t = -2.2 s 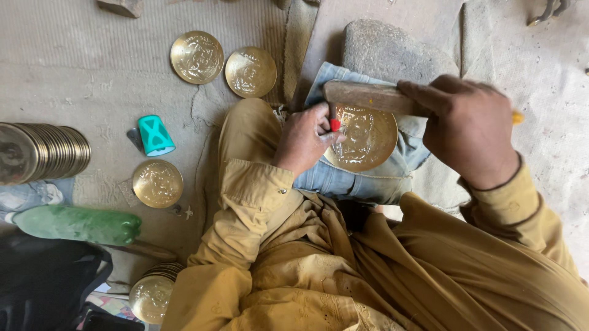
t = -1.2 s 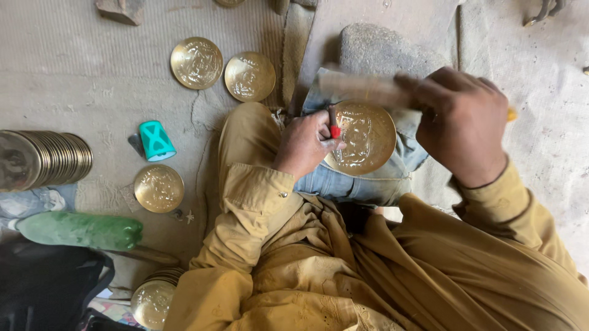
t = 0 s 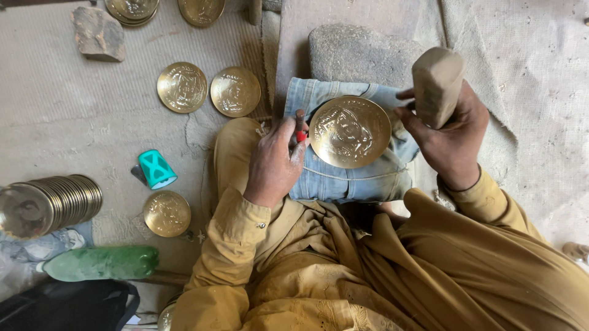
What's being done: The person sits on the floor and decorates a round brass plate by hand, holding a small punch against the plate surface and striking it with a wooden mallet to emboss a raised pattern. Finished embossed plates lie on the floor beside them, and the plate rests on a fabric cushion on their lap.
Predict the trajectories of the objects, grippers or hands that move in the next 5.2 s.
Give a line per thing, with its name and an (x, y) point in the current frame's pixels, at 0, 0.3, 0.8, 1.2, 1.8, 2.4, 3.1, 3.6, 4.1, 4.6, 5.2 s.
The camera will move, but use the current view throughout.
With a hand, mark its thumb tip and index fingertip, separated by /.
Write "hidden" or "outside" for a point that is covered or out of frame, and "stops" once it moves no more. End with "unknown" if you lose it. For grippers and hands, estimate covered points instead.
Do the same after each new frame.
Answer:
wooden mallet stick: (437, 92) (432, 101) (440, 116) (433, 115) (430, 106) (427, 97) (443, 63) (421, 88) (392, 116) (417, 116) (425, 119)
metal punch with red band: (301, 134) (320, 121) (357, 110) (358, 113) (355, 111) (354, 111) (343, 109) (343, 111) (309, 134) (343, 107) (357, 108)
left hand: (309, 140)/(301, 128) (332, 129)/(326, 115) (358, 123)/(373, 92) (357, 119)/(371, 93) (359, 122)/(365, 93) (357, 123)/(358, 97) (351, 121)/(342, 104) (350, 123)/(341, 103) (312, 140)/(307, 125) (343, 110)/(349, 97) (354, 115)/(369, 95)
right hand: (403, 115)/(419, 98) (411, 132)/(426, 111) (433, 136)/(455, 106) (452, 127)/(461, 100) (457, 117)/(460, 95) (460, 103)/(457, 79) (450, 83)/(438, 69) (445, 71)/(436, 64) (392, 142)/(392, 116) (407, 144)/(414, 119) (421, 140)/(439, 106)

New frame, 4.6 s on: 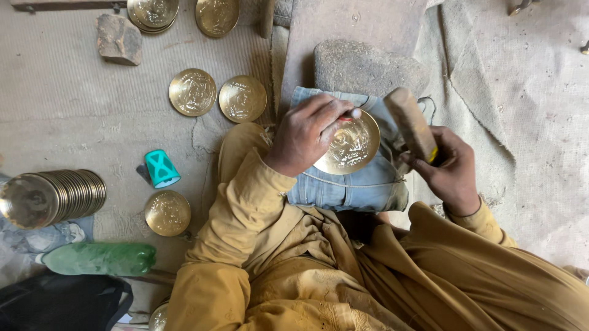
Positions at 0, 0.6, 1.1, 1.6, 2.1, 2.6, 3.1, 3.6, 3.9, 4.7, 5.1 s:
wooden mallet stick: (416, 131) (424, 134) (431, 132) (425, 128) (460, 110) (424, 112) (444, 93) (422, 86) (418, 81) (398, 76) (393, 78)
metal punch with red band: (344, 118) (358, 119) (360, 122) (358, 120) (354, 117) (351, 118) (346, 120) (344, 118) (342, 114) (333, 115) (329, 118)
left hand: (344, 120)/(350, 108) (355, 126)/(370, 107) (356, 126)/(373, 111) (356, 129)/(369, 109) (353, 127)/(361, 105) (350, 130)/(354, 105) (348, 131)/(348, 111) (349, 127)/(345, 107) (346, 125)/(341, 107) (342, 124)/(329, 113) (342, 126)/(326, 120)
right hand: (406, 158)/(413, 133) (420, 154)/(438, 122) (436, 146)/(449, 125) (436, 142)/(447, 120) (438, 130)/(444, 117) (437, 127)/(446, 112) (439, 112)/(436, 92) (437, 92)/(429, 59) (439, 85)/(416, 58) (422, 75)/(389, 60) (410, 73)/(379, 54)

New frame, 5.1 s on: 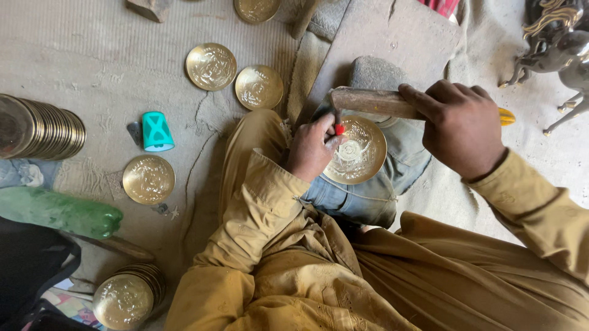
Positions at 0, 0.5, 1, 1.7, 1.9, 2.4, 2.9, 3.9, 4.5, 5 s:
wooden mallet stick: (411, 106) (397, 92) (415, 105) (443, 123) (435, 131) (430, 143) (415, 146) (415, 138) (411, 132) (430, 114)
metal punch with red band: (339, 128) (332, 131) (305, 130) (354, 132) (358, 130) (355, 128) (355, 131) (344, 128) stops
left hand: (348, 138)/(336, 129) (344, 142)/(330, 135) (315, 141)/(307, 134) (357, 139)/(367, 120) (357, 140)/(370, 118) (352, 140)/(364, 118) (353, 143)/(362, 123) (343, 139)/(347, 121) (344, 141)/(345, 124) (342, 142)/(338, 128)
right hand: (426, 105)/(406, 82) (412, 101)/(387, 78) (437, 112)/(420, 84) (431, 148)/(453, 133) (424, 152)/(444, 140) (415, 158)/(430, 150) (422, 157)/(428, 150) (417, 147)/(426, 137) (425, 146)/(426, 120) (432, 137)/(424, 125)

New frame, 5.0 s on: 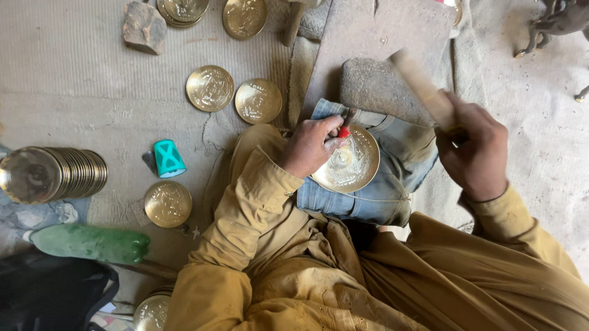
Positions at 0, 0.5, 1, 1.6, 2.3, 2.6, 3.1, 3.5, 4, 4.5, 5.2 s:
wooden mallet stick: (435, 103) (418, 114) (409, 93) (398, 91) (431, 113) (430, 122) (429, 117) (429, 115) (420, 116) (418, 107) (411, 104)
metal punch with red band: (344, 131) (341, 131) (335, 130) (333, 135) (342, 123) (348, 132) (350, 131) (350, 130) (345, 130) (341, 133) (338, 131)
thin white string: (354, 197) (354, 197) (354, 197) (354, 197) (352, 183) stops
left hand: (347, 144)/(340, 131) (346, 143)/(336, 132) (345, 144)/(329, 136) (343, 148)/(331, 140) (339, 129)/(340, 117) (351, 141)/(351, 116) (352, 141)/(350, 122) (353, 141)/(349, 129) (350, 142)/(341, 131) (348, 146)/(340, 132) (345, 144)/(337, 132)
right hand: (441, 127)/(430, 115) (439, 111)/(425, 96) (429, 115)/(405, 96) (419, 103)/(393, 92) (443, 136)/(446, 102) (434, 147)/(439, 112) (440, 140)/(435, 115) (439, 133)/(431, 112) (438, 124)/(431, 98) (437, 120)/(424, 96) (421, 126)/(419, 92)

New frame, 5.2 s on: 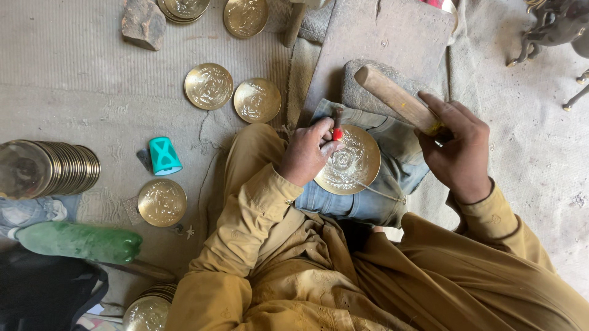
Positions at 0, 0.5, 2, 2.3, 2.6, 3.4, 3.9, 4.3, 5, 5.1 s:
wooden mallet stick: (410, 107) (405, 119) (419, 116) (423, 119) (423, 122) (420, 124) (425, 123) (431, 119) (413, 127) (435, 103)
metal punch with red band: (337, 132) (335, 135) (320, 127) (340, 136) (336, 162) (351, 134) (351, 133) (349, 133) stops
left hand: (344, 145)/(336, 133) (343, 145)/(333, 137) (320, 134)/(319, 122) (342, 139)/(344, 122) (335, 165)/(336, 154) (353, 145)/(355, 123) (352, 145)/(354, 123) (351, 144)/(348, 134) (347, 145)/(341, 132) (347, 145)/(341, 133)
right hand: (419, 129)/(419, 95) (423, 116)/(405, 98) (434, 133)/(435, 102) (430, 143)/(436, 109) (428, 144)/(436, 113) (420, 151)/(433, 118) (419, 151)/(435, 120) (429, 143)/(444, 112) (434, 135)/(427, 109) (436, 128)/(431, 102)

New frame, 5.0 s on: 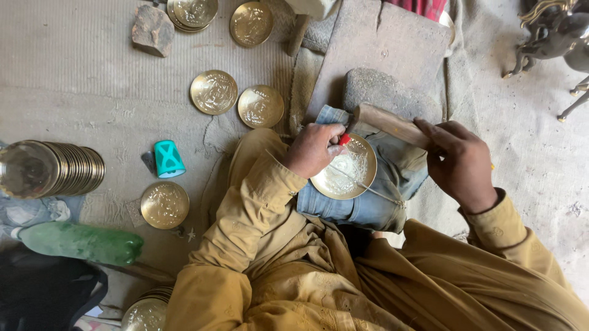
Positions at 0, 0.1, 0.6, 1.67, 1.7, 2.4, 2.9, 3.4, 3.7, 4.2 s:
wooden mallet stick: (412, 134) (433, 111) (405, 126) (407, 127) (406, 127) (414, 138) (414, 134) (414, 138) (409, 144) (415, 138)
metal punch with red band: (345, 138) (345, 138) (340, 138) (314, 142) (315, 140) (316, 179) (345, 135) stops
thin white string: (352, 180) (352, 180) (352, 180) (352, 180) (352, 180) (348, 203) (343, 211) stops
left hand: (348, 150)/(342, 138) (348, 150)/(342, 138) (345, 151)/(336, 143) (312, 143)/(311, 139) (315, 138)/(314, 136) (318, 187)/(319, 177) (348, 145)/(350, 122) (344, 148)/(347, 128) stops
right hand: (432, 142)/(425, 116) (434, 135)/(429, 110) (427, 129)/(411, 107) (420, 144)/(420, 114) (421, 145)/(421, 115) (416, 160)/(422, 129) (414, 163)/(424, 130) (414, 165)/(427, 135) (418, 160)/(425, 134) (423, 158)/(422, 134)

